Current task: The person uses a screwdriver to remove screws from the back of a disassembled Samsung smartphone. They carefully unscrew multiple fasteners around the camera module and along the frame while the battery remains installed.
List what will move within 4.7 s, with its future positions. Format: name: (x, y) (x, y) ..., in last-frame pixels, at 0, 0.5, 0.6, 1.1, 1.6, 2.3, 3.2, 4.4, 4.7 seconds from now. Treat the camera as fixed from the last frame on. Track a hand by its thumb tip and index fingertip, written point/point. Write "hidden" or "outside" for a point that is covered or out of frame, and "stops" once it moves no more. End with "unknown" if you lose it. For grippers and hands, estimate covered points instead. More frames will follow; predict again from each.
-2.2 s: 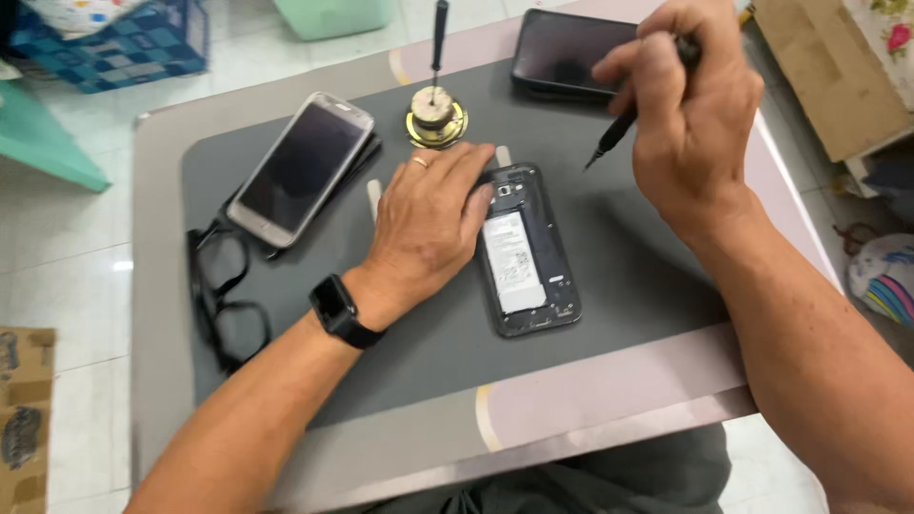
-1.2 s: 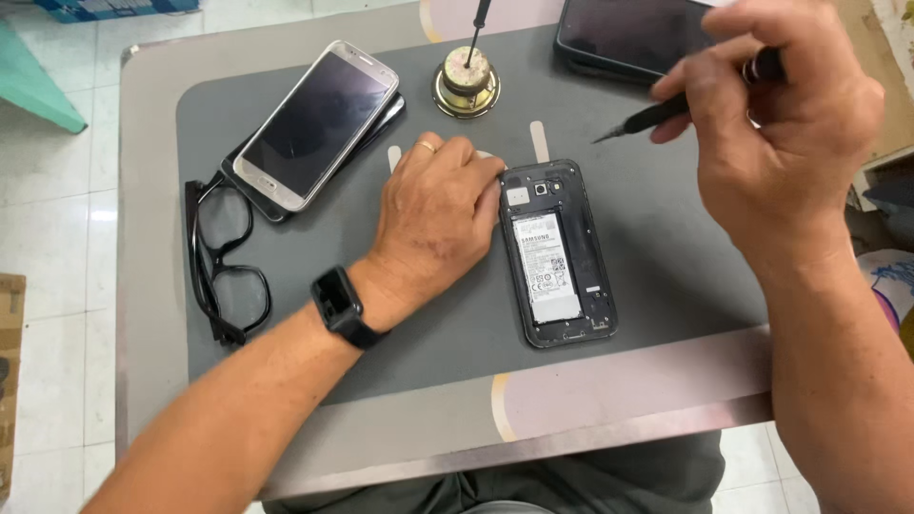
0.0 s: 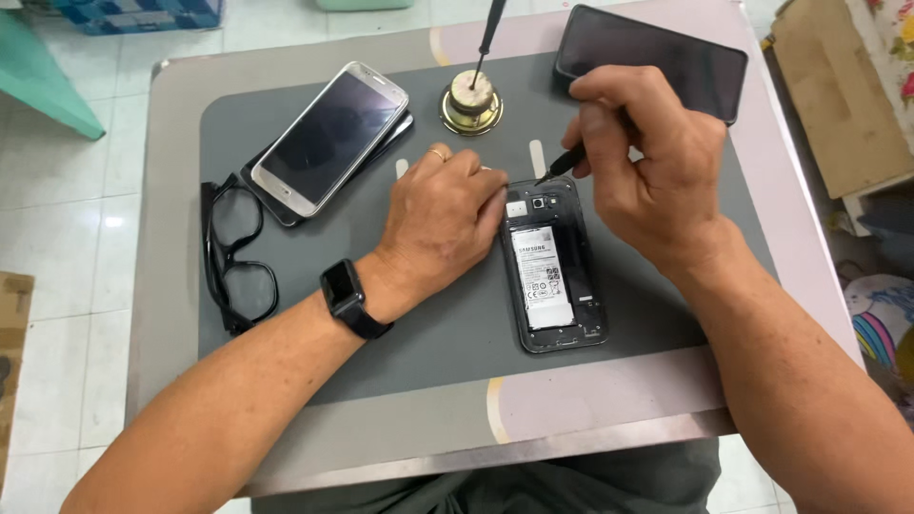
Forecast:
black precision screwdriver with thick handle: (586, 148) (575, 153) (574, 153) (546, 151) (549, 149) (552, 127) (562, 140) (553, 147) (553, 148)
left hand: (499, 187)/(488, 199) (503, 191)/(493, 193) (501, 188)/(493, 196) (500, 188)/(489, 200) (498, 186)/(487, 198) (488, 195)/(501, 182) (469, 201)/(506, 170) (484, 200)/(504, 183) (480, 201)/(505, 182)
right hand: (603, 100)/(582, 101) (587, 112)/(572, 106) (589, 114)/(568, 110) (544, 145)/(496, 98) (552, 160)/(515, 109) (535, 113)/(515, 82) (554, 132)/(526, 98) (545, 162)/(508, 98) (534, 156)/(507, 114)

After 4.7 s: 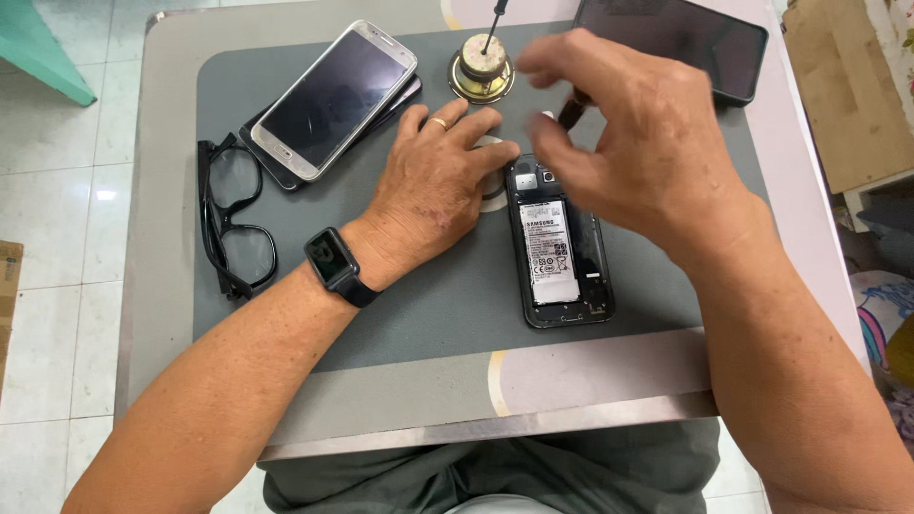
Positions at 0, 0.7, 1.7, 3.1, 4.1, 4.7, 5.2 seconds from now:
black precision screwdriver with thick handle: (571, 111) (579, 106) (588, 97) (652, 51) (701, 100) (668, 142) (640, 167)
left hand: (488, 173)/(514, 154) (483, 169)/(511, 156) (486, 173)/(511, 160) (569, 121)/(574, 114) (499, 152)/(499, 158) (506, 167)/(511, 173) (513, 182)/(513, 177)
right hand: (550, 119)/(525, 72) (569, 91)/(546, 53) (586, 102)/(548, 42) (662, 41)/(662, 47) (722, 60)/(692, 32) (683, 103)/(653, 78) (654, 125)/(616, 116)

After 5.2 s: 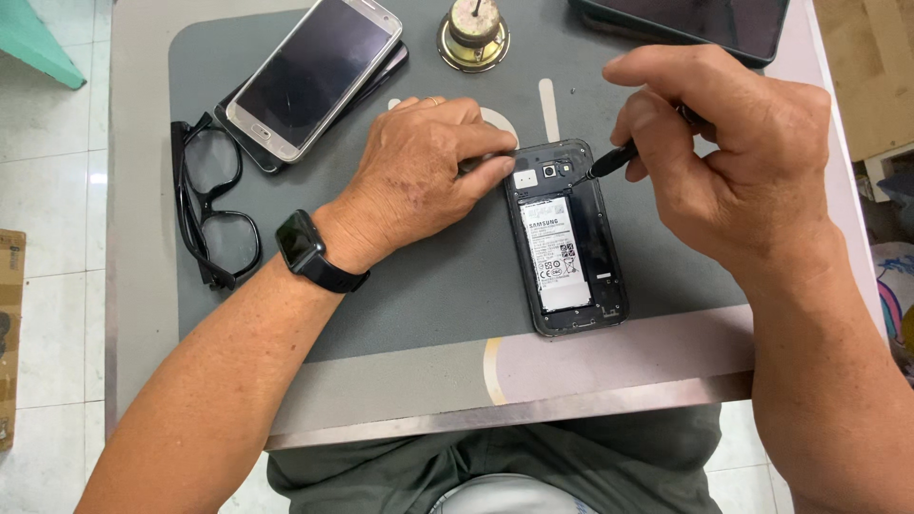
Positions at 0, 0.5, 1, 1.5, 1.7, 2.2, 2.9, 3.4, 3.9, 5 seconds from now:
black precision screwdriver with thick handle: (643, 141) (633, 146) (604, 124) (610, 141) (612, 141) (610, 143) (612, 138) (617, 127) (618, 128) (619, 135)
right hand: (659, 93)/(616, 84) (637, 103)/(599, 92) (609, 125)/(555, 72) (624, 134)/(552, 103) (606, 111)/(572, 107) (559, 138)/(563, 100) (629, 153)/(551, 91) (623, 133)/(566, 99) (595, 120)/(571, 95) (601, 135)/(564, 104)

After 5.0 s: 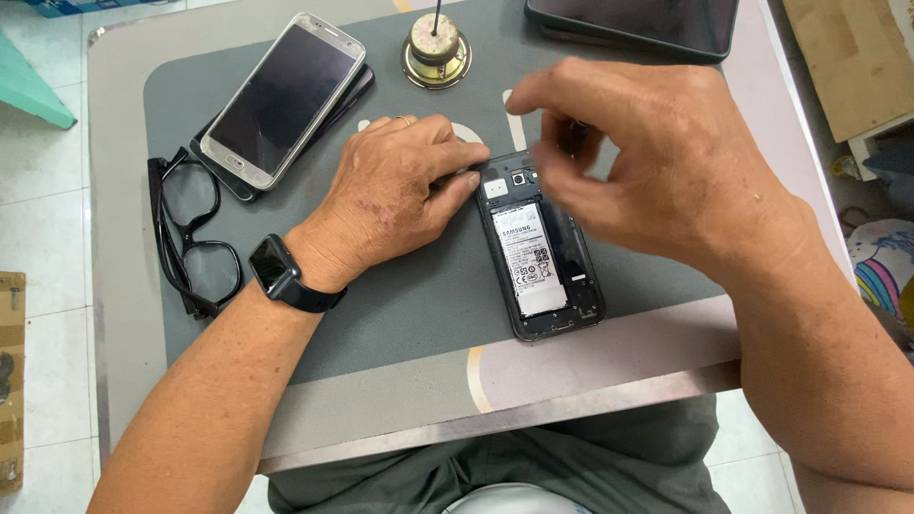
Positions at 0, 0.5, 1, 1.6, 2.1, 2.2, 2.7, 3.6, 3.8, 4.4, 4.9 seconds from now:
black precision screwdriver with thick handle: (573, 140) (573, 138) (580, 129) (576, 130) (575, 132) (575, 132) (575, 133) (577, 133) (577, 134) (577, 131) (595, 113)
small thin black screwdriver: (437, 16) (437, 16) (437, 16) (437, 16) (437, 16) (437, 16) (437, 16) (437, 16) (437, 16) (436, 13) outside
left hand: (475, 177)/(485, 156) (473, 178)/(484, 157) (475, 177)/(485, 156) (476, 179)/(484, 156) (477, 179)/(485, 156) (476, 180)/(484, 157) (476, 179)/(484, 156) (476, 179)/(484, 157) (476, 180)/(484, 157) outside/(390, 43) outside/(419, 32)
right hand: (556, 141)/(517, 115) (590, 154)/(519, 119) (590, 137)/(526, 111) (589, 139)/(526, 107) (588, 147)/(524, 114) (589, 146)/(525, 113) (587, 148)/(525, 113) (587, 147)/(523, 115) (589, 146)/(525, 114) (567, 132)/(530, 108) (572, 116)/(555, 67)

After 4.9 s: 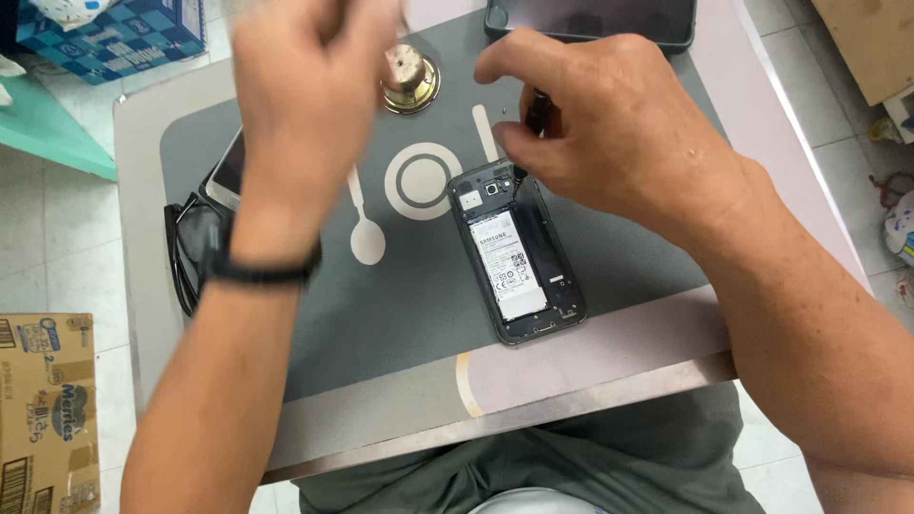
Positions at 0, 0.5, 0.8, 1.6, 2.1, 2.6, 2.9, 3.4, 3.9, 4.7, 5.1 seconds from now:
black precision screwdriver with thick handle: (537, 119) (540, 115) (552, 97) (550, 103) (548, 105) (545, 107) (546, 106) (547, 104) (542, 110) (534, 119) (533, 122)
small thin black screwdriver: (398, 20) (448, 190) stops
left hand: (377, 3)/(362, 67) (463, 194)/(472, 187) (466, 188)/(473, 189) stops
right hand: (518, 124)/(490, 81) (521, 118)/(498, 75) (534, 96)/(513, 60) (526, 101)/(506, 64) (524, 103)/(504, 66) (517, 111)/(499, 71) (520, 106)/(501, 70) (524, 105)/(504, 70) (516, 108)/(496, 75) (512, 115)/(488, 79) (506, 117)/(488, 81)

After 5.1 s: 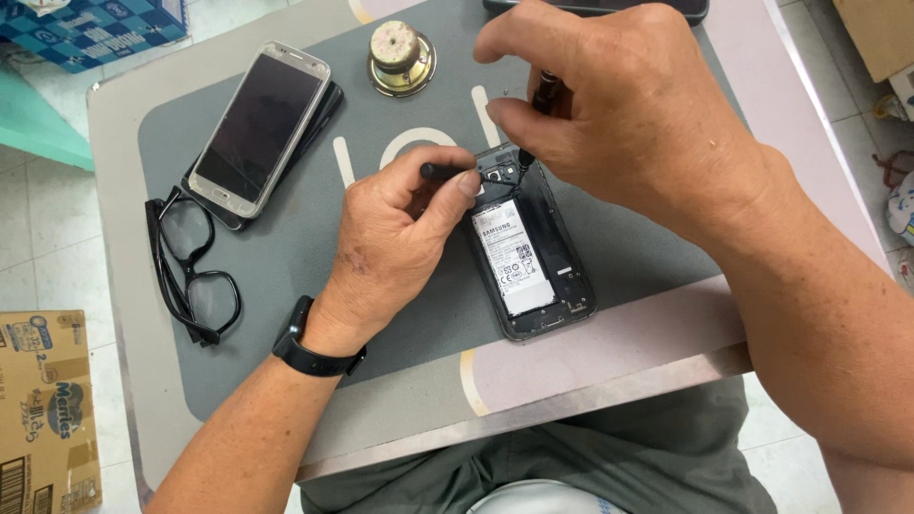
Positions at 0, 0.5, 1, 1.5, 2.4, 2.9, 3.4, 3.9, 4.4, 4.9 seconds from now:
black precision screwdriver with thick handle: (541, 103) (541, 105) (532, 127) (523, 140) (531, 132) (533, 129) (536, 131) (535, 119) (540, 111) (541, 105)
small thin black screwdriver: (457, 174) (458, 174) (440, 165) (434, 161) (466, 232) (492, 245) (497, 245) (502, 247) (509, 254) (514, 255)
left hand: (473, 179)/(477, 174) (473, 177)/(478, 172) (458, 164)/(455, 171) (450, 156)/(451, 169) (484, 226)/(497, 209) (504, 234)/(511, 219) (507, 235)/(511, 224) (509, 241)/(518, 228) (506, 247)/(520, 233) (507, 246)/(523, 235)
right hand: (511, 98)/(492, 58) (507, 101)/(491, 61) (509, 126)/(471, 102) (529, 143)/(459, 123) (532, 124)/(470, 110) (532, 122)/(472, 106) (537, 117)/(470, 102) (545, 120)/(470, 90) (537, 105)/(478, 71) (538, 105)/(484, 70)

